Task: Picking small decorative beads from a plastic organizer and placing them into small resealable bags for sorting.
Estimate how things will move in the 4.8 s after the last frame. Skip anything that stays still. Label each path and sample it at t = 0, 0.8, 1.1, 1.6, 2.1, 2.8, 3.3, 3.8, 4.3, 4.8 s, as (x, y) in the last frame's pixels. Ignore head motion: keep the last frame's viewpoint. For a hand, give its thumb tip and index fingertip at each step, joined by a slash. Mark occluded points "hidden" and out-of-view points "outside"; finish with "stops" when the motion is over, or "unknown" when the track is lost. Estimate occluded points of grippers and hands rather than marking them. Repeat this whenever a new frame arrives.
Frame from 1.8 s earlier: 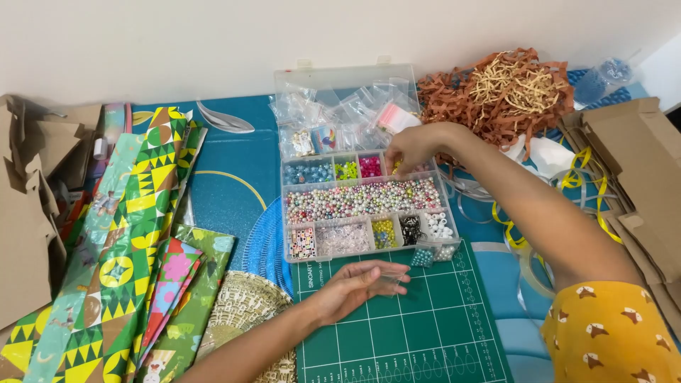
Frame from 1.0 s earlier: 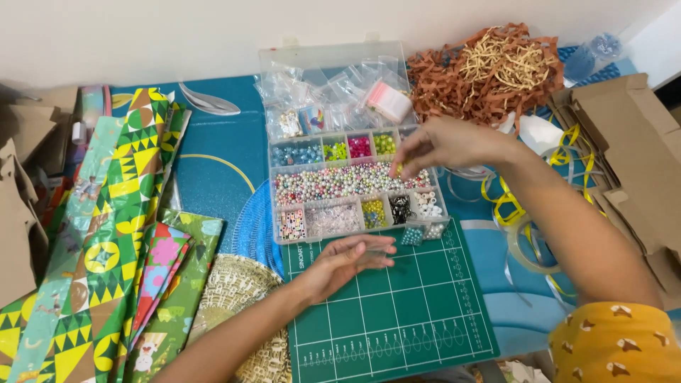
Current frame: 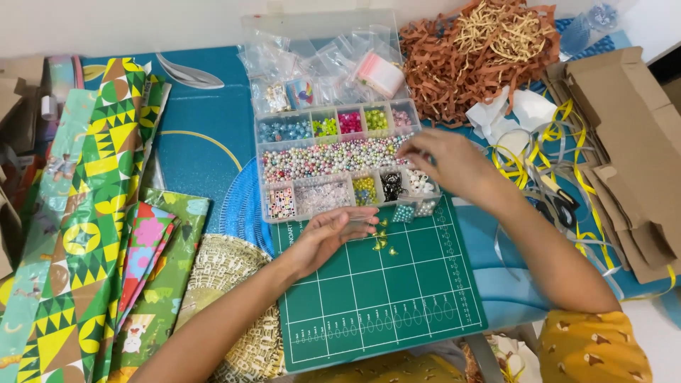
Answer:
small clear zip bag: (359, 223) (358, 223) (356, 221) (358, 223) (358, 223) (359, 225) (359, 224) (357, 223) (349, 213) (354, 219)
left hand: (346, 212)/(375, 210) (345, 210)/(373, 209) (344, 212)/(372, 209) (348, 212)/(375, 209) (348, 213)/(375, 210) (350, 213)/(376, 211) (349, 214)/(376, 210) (347, 212)/(374, 209) (334, 203)/(365, 198) (340, 208)/(368, 203)
right hand: (410, 157)/(405, 154) (385, 127)/(385, 120) (374, 127)/(371, 129) (376, 130)/(372, 131) (376, 139)/(373, 133) (371, 130)/(375, 128) (372, 134)/(371, 131) (387, 123)/(381, 116) (376, 245)/(371, 238) (382, 244)/(376, 234)

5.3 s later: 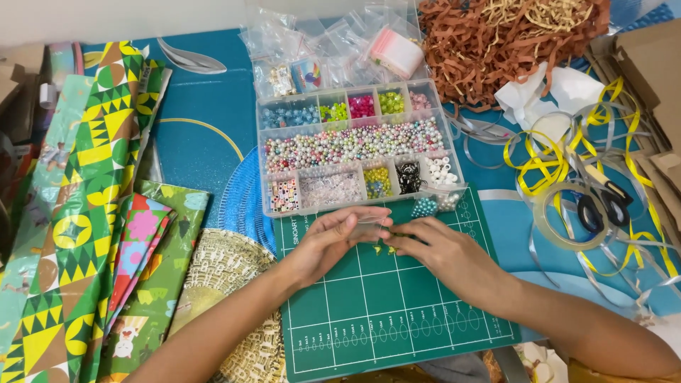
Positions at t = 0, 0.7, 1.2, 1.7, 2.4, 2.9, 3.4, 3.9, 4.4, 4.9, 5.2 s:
small clear zip bag: (368, 227) (370, 230) (390, 252) (392, 250) (390, 258) (366, 234) (362, 227) (361, 228) (363, 229) (369, 239) (381, 247)
pinch of yellow beads: (387, 244) (390, 242) (408, 224) (394, 243) (383, 258) hidden hidden hidden hidden hidden hidden
left hand: (355, 215)/(386, 209) (361, 219)/(385, 215) (381, 245)/(403, 240) (383, 247)/(403, 239) (385, 251)/(405, 242) (356, 220)/(384, 214) (352, 212)/(380, 208) (353, 211)/(380, 209) (356, 214)/(382, 211) (369, 224)/(389, 219) (381, 236)/(397, 229)
right hand: (401, 253)/(392, 244) (407, 241)/(391, 239) (417, 231)/(409, 217) (412, 247)/(398, 236) (404, 247)/(392, 237) (415, 236)/(403, 223) (402, 232)/(390, 225) (389, 242)/(380, 237) (398, 241)/(389, 241) (412, 222)/(399, 216) (400, 233)/(384, 235)

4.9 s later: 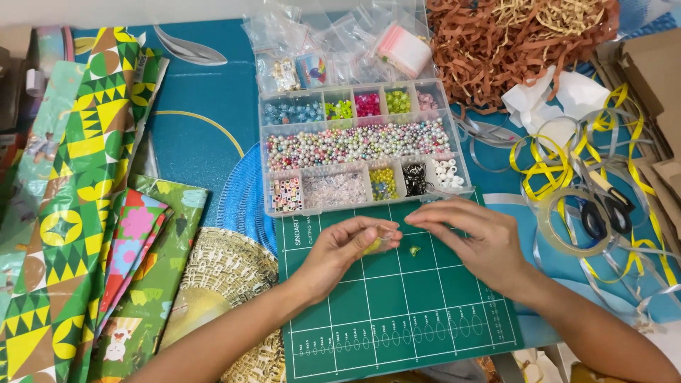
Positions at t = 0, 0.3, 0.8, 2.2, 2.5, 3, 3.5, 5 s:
small clear zip bag: (376, 242) (387, 251) (386, 246) (383, 241) (384, 242) (395, 231) (397, 233) (398, 256)
left hand: (376, 226)/(396, 221) (389, 239)/(404, 231) (384, 239)/(406, 234) (379, 237)/(397, 228) (380, 237)/(398, 228) (392, 255)/(398, 234) (387, 246)/(398, 227) (395, 255)/(410, 251)
right hand: (423, 225)/(409, 219) (410, 237)/(394, 239) (417, 193)/(403, 191) (389, 244)/(390, 229) (390, 255)/(384, 240) (412, 229)/(400, 218) (407, 234)/(396, 217) (404, 243)/(397, 241)

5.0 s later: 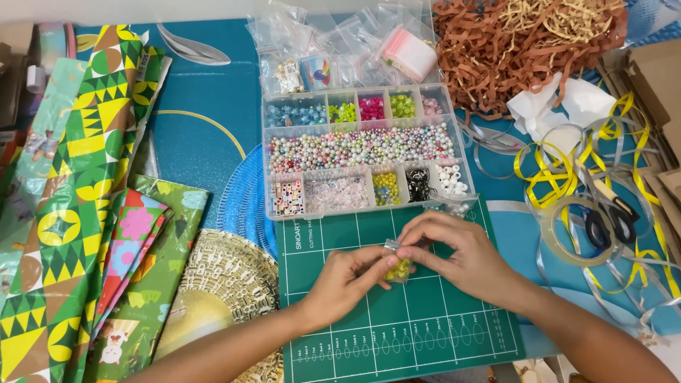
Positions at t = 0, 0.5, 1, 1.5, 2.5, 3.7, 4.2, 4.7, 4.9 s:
small clear zip bag: (398, 265) (460, 218) (461, 220) (453, 217) stops
small clear zip bag: hidden hidden hidden hidden (330, 25) (390, 309) (388, 299) (385, 278) (386, 270)
left hand: (395, 265)/(411, 261) (382, 252)/(383, 220) (402, 280)/(411, 276) (384, 265)/(398, 258) (388, 265)/(401, 263) (396, 311)/(411, 289) (399, 317)/(407, 294) (388, 272)/(406, 251) (388, 271)/(406, 256)
right hand: (405, 253)/(398, 250) (474, 215)/(482, 189) (470, 225)/(471, 207) (468, 190)/(467, 188) (329, 35)/(337, 15) (394, 307)/(398, 283) (396, 306)/(397, 283) (415, 268)/(411, 249) (405, 271)/(401, 257)

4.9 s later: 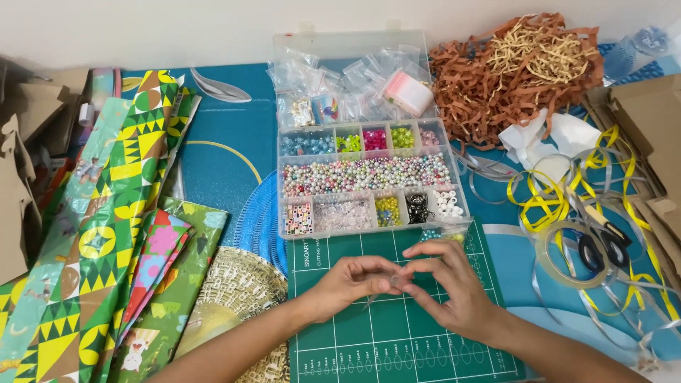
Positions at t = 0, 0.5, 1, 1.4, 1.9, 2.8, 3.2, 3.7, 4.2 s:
small clear zip bag: (387, 285) (389, 292) (392, 305) (391, 304) (393, 291) (408, 270) stops
left hand: (389, 285)/(407, 273) (400, 307)/(409, 288) (403, 327)/(414, 292) (405, 319)/(414, 299) (388, 293)/(402, 280) (408, 260)/(430, 252) stops
right hand: (406, 286)/(401, 273) (401, 310)/(390, 296) (403, 338)/(376, 313) (400, 334)/(381, 314) (401, 306)/(394, 292) (419, 161)/(404, 160) (398, 160)/(379, 164) (388, 151)/(369, 162) (381, 157)/(371, 164)

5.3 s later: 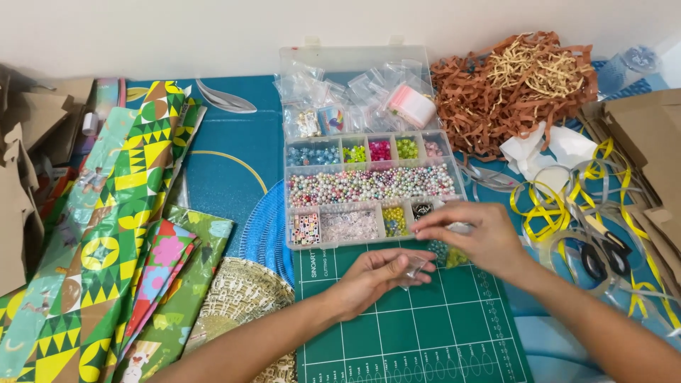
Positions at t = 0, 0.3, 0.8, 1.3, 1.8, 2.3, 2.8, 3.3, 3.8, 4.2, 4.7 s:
pinch of pearl beads: (416, 234) (418, 249) (430, 253) (434, 248) (431, 186) (433, 232) (417, 248) (421, 256) hidden hidden hidden
left hand: (408, 260)/(430, 256) (409, 261)/(430, 255) (413, 264)/(434, 257) (414, 263)/(436, 257) (414, 263)/(435, 256) (412, 261)/(433, 252) (405, 255)/(427, 248) (403, 254)/(423, 243) (403, 254)/(422, 246) (406, 259)/(422, 247) (408, 261)/(426, 252)
right hand: (420, 236)/(414, 225) (434, 253)/(421, 249) (436, 256)/(428, 234) (441, 252)/(436, 235) (433, 184)/(433, 180) (442, 237)/(435, 223) (424, 246)/(410, 240) (420, 247)/(404, 235) (421, 249)/(403, 235) (413, 268)/(408, 260) (417, 253)/(417, 259)

